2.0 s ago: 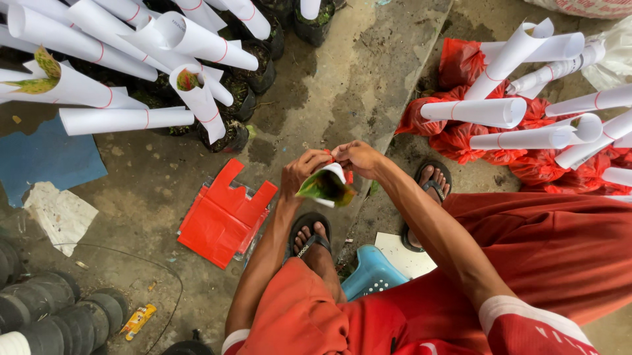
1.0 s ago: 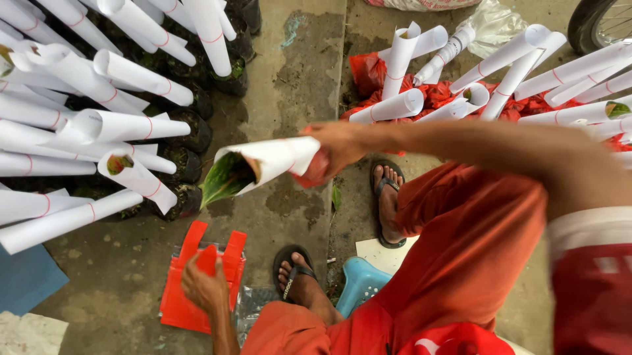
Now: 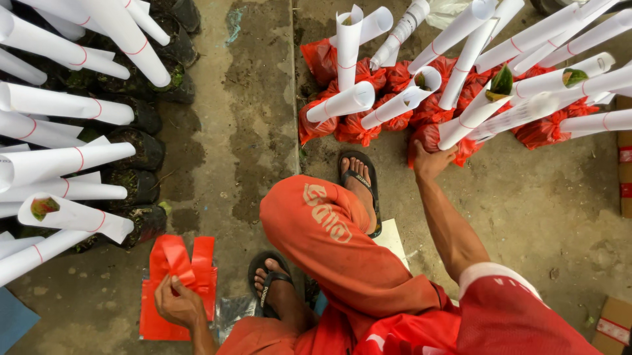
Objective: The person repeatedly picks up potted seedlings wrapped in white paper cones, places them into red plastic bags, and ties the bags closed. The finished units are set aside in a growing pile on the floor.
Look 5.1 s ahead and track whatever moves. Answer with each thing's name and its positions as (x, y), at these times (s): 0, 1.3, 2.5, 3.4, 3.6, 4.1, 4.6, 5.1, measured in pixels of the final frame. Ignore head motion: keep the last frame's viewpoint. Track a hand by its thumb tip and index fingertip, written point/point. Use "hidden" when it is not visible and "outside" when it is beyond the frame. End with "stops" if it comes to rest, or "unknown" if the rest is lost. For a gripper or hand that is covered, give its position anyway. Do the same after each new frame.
potted seedling in white paper cone: (97, 221) (97, 221) (97, 221) (97, 221) (97, 221) (97, 221) (106, 208) (222, 180)
red plastic bag: (182, 281) (183, 277) (193, 263) (207, 269) (211, 255) (221, 269) (216, 282) (216, 250)
left hand: (175, 275)/(174, 277) (139, 320)/(146, 315) (172, 274)/(173, 271) (176, 276)/(168, 271) (192, 280)/(177, 271) (193, 283)/(170, 284) (201, 298)/(187, 290) (191, 252)/(171, 235)
right hand: (415, 138)/(457, 137) (189, 239)/(188, 243) (205, 250)/(209, 231) (230, 246)/(217, 248) (232, 223)/(229, 227) (213, 248)/(209, 220) (148, 226)/(150, 234) (229, 204)/(222, 205)

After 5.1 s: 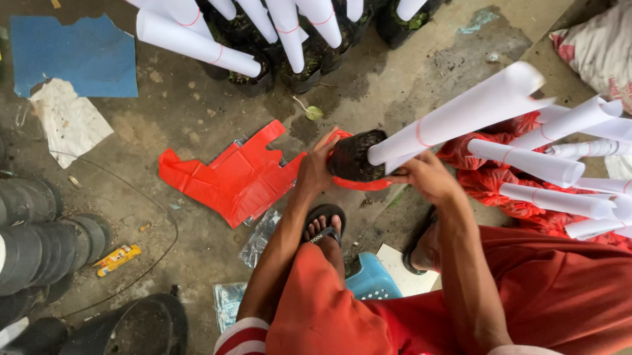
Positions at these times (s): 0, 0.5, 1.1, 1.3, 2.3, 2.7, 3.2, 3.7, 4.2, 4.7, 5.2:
potted seedling in white paper cone: (420, 135) (376, 143) (355, 153) (345, 163) (375, 131) (382, 131) (392, 128) (372, 131) stops
red plastic bag: (355, 177) (345, 174) (340, 181) (343, 186) (363, 155) (363, 148) (366, 146) (363, 145) (365, 148) (363, 147) (361, 143)
left hand: (337, 160)/(338, 135) (349, 190)/(336, 137) (335, 198)/(319, 156) (318, 178)/(301, 170) (363, 174)/(354, 169) (368, 161)/(374, 151) (363, 158)/(368, 143) (364, 162)/(357, 151) (354, 160)/(354, 150) (372, 171)/(365, 162) (353, 156)/(345, 159)
right hand: (401, 156)/(391, 150) (379, 165)/(368, 169) (357, 179)/(359, 187) (374, 170)/(378, 177) (387, 163)/(394, 166) (379, 172)/(385, 162) (375, 171)/(375, 166) (368, 155)/(371, 156) (364, 167)/(363, 161) (370, 161)/(367, 166) (382, 139)/(386, 143)

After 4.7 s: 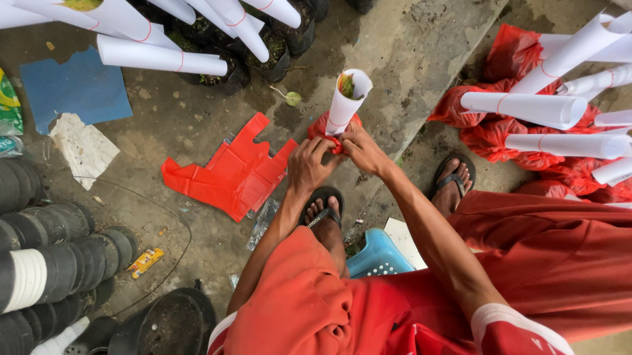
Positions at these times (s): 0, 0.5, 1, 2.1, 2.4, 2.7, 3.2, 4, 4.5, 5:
potted seedling in white paper cone: (342, 109) (347, 110) (352, 108) (349, 121) (354, 107) (352, 107) (355, 109) (477, 7) outside outside
red plastic bag: (331, 131) (331, 126) (338, 128) (326, 129) (327, 125) (326, 126) (332, 128) (429, 34) outside (457, 29)
red plastic bag: (249, 163) (249, 163) (249, 163) (249, 163) (249, 163) (249, 163) (249, 163) (258, 158) (261, 147) (293, 148)
left hand: (340, 154)/(332, 146) (320, 143)/(315, 146) (339, 138)/(332, 136) (334, 146)/(323, 149) (338, 145)/(330, 146) (339, 142)/(334, 137) (333, 143)/(327, 138) (260, 161)/(256, 162) (255, 151)/(253, 152) (283, 151)/(281, 151)
right hand: (343, 143)/(342, 149) (354, 119)/(360, 122) (355, 137)/(357, 130) (347, 149)/(339, 138) (347, 139)/(343, 137) (343, 134)/(341, 137) (355, 129)/(359, 126) (414, 53)/(451, 30) (444, 30)/(489, 22) (299, 149)/(296, 149)

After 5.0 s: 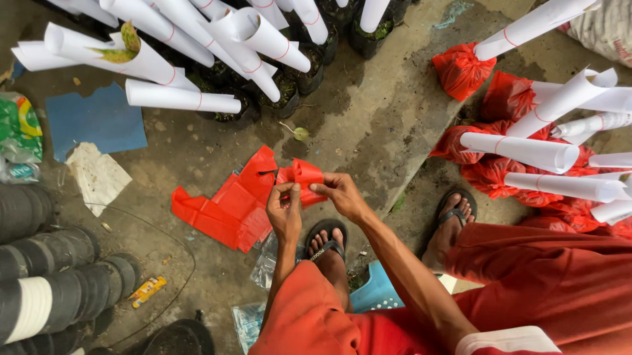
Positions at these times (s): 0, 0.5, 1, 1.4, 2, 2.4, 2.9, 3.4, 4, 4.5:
red plastic bag: (304, 182) (313, 193) (335, 191) (331, 182) (320, 189) (327, 187) (333, 175) (332, 188) (329, 181) (324, 180)
left hand: (297, 187)/(294, 187) (295, 193)/(295, 193) (199, 223)/(185, 227) (320, 187)/(324, 185) (301, 181)/(303, 181) (314, 188)/(314, 185) (303, 185)/(296, 181) (298, 188)/(296, 173) (305, 180)/(299, 166) (308, 185)/(301, 170)
right hand: (312, 185)/(309, 185) (321, 184)/(332, 195) (354, 173)/(355, 171) (327, 201)/(331, 191) (337, 194)/(348, 194) (343, 198)/(347, 186) (371, 179)/(373, 171) (375, 171)/(372, 167) (358, 170)/(359, 167) (331, 151)/(337, 139)

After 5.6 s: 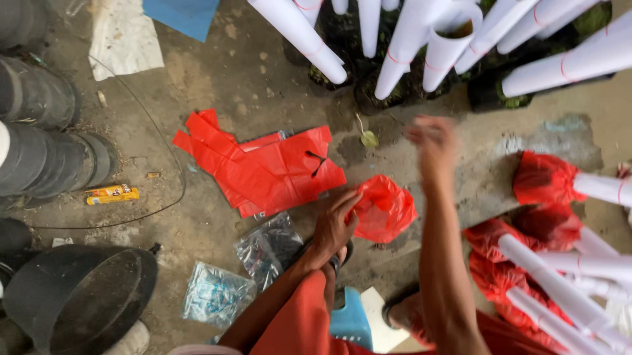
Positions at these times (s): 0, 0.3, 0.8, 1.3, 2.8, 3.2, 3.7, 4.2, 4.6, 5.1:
potted seedling in white paper cone: (397, 59) (392, 61) (539, 199) (439, 190) (419, 180) (417, 193) (445, 192) (435, 178) (434, 175) (448, 178)
red plastic bag: (382, 209) (385, 208) (416, 223) (404, 218) (414, 210) (419, 221) (420, 208) stops
left hand: (357, 212)/(360, 192) (365, 209)/(368, 191) (395, 216)/(397, 190) (394, 233)/(403, 186) (395, 207)/(385, 198) (395, 212)/(384, 209) (421, 232)/(434, 228) (417, 219)/(424, 206) (415, 232)/(423, 217) (415, 226)/(421, 217)
right hand: (420, 116)/(413, 126) (394, 106)/(387, 111) (472, 210)/(464, 211) (440, 222)/(429, 223) (446, 209)/(448, 210) (449, 232)/(460, 236) (434, 229)/(443, 230) (422, 245)/(423, 241) (422, 241)/(425, 237) (429, 231)/(427, 231)

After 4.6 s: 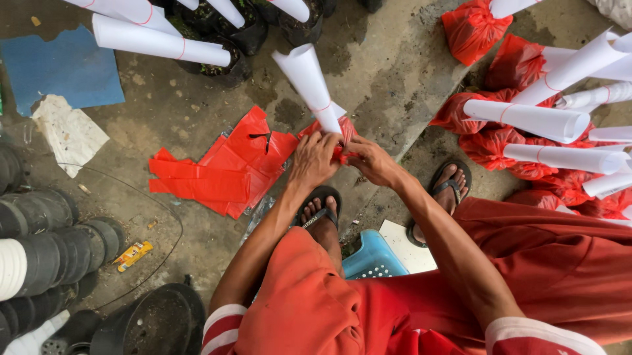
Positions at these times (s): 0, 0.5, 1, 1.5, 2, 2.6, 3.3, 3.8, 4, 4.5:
potted seedling in white paper cone: (318, 101) (334, 96) (330, 101) (344, 99) (339, 105) (350, 91) (348, 115) (346, 113) (333, 122) (347, 120)
left hand: (340, 158)/(337, 142) (339, 154)/(336, 143) (331, 155)/(327, 146) (337, 147)/(331, 139) (338, 159)/(327, 157) (335, 147)/(334, 151) (338, 159)/(328, 152) (332, 159)/(323, 156) (331, 161)/(323, 155) (335, 162)/(330, 158)
right hand: (345, 162)/(345, 158) (346, 151)/(346, 151) (335, 155)/(335, 148) (342, 149)/(339, 155) (342, 152)/(337, 154) (357, 131)/(361, 137) (345, 157)/(344, 151) (343, 158)/(339, 152) (339, 163)/(330, 157) (340, 154)/(339, 158)

